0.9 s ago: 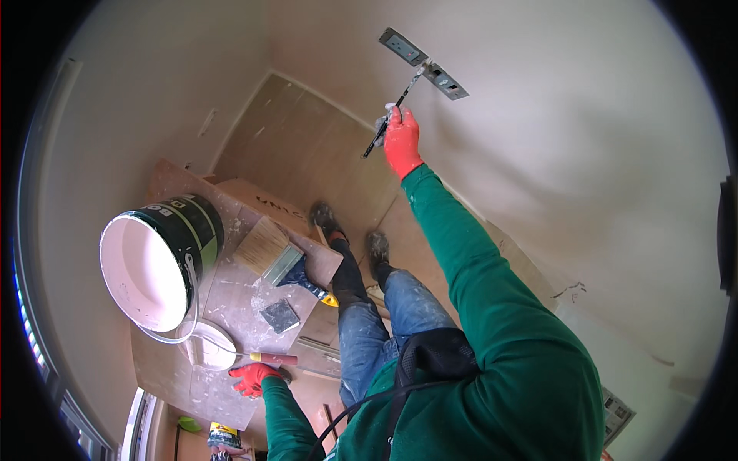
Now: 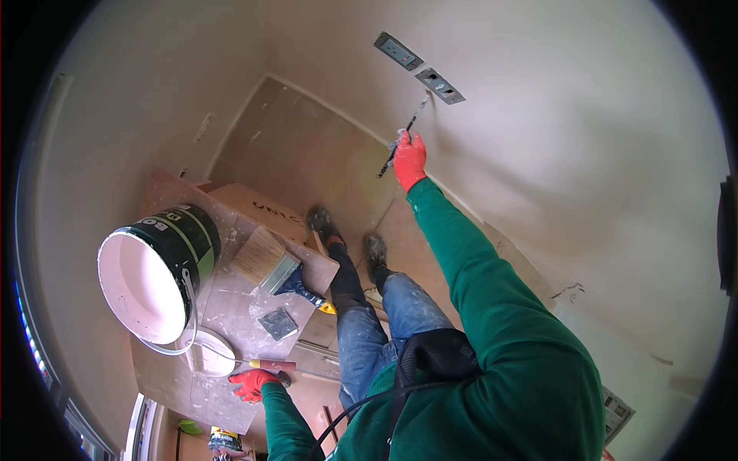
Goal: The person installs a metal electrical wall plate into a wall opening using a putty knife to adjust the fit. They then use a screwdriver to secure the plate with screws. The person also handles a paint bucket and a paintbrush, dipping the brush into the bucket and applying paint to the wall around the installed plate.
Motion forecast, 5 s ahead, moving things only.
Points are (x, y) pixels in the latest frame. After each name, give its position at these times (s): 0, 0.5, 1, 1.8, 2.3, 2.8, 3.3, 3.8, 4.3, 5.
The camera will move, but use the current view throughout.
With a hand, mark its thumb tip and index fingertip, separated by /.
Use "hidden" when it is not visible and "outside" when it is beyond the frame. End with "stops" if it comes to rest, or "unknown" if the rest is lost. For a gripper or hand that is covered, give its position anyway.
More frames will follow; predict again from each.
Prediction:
thin black-handled paintbrush: (406, 131) (389, 122) (410, 142) (373, 116) (387, 91) (399, 101) (368, 86) (361, 82) (408, 117) (445, 231)
right hand: (403, 132)/(399, 132) (387, 119)/(383, 122) (406, 136)/(403, 138) (370, 112)/(369, 113) (382, 85)/(379, 92) (394, 94)/(394, 105) (368, 81)/(370, 91) (359, 74)/(362, 86) (403, 114)/(405, 123) (458, 249)/(461, 240)

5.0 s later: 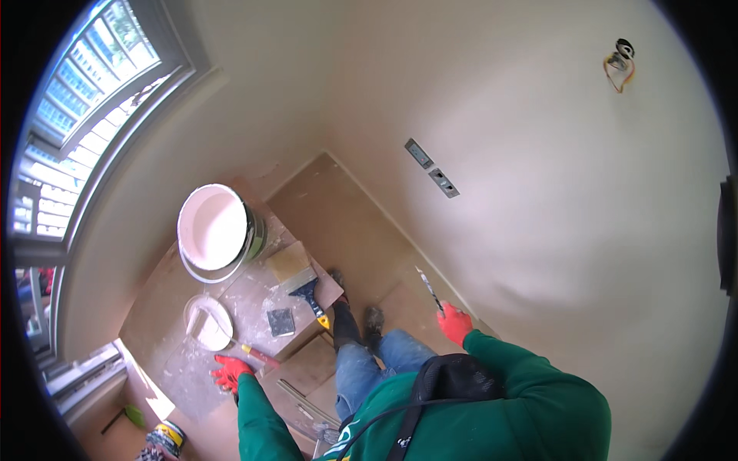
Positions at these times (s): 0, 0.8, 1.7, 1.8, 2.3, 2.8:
thin black-handled paintbrush: (432, 295) (466, 314) (408, 220) (375, 187) (346, 148) (341, 138)
left hand: (216, 357)/(210, 375) (306, 394)/(302, 396) (268, 363)/(283, 364) (277, 365)/(293, 365) (317, 277)/(329, 274) (296, 241)/(296, 241)
right hand: (440, 311)/(444, 305) (469, 331)/(472, 327) (416, 244)/(417, 236) (383, 209)/(381, 200) (358, 151)/(355, 147) (355, 138)/(350, 137)

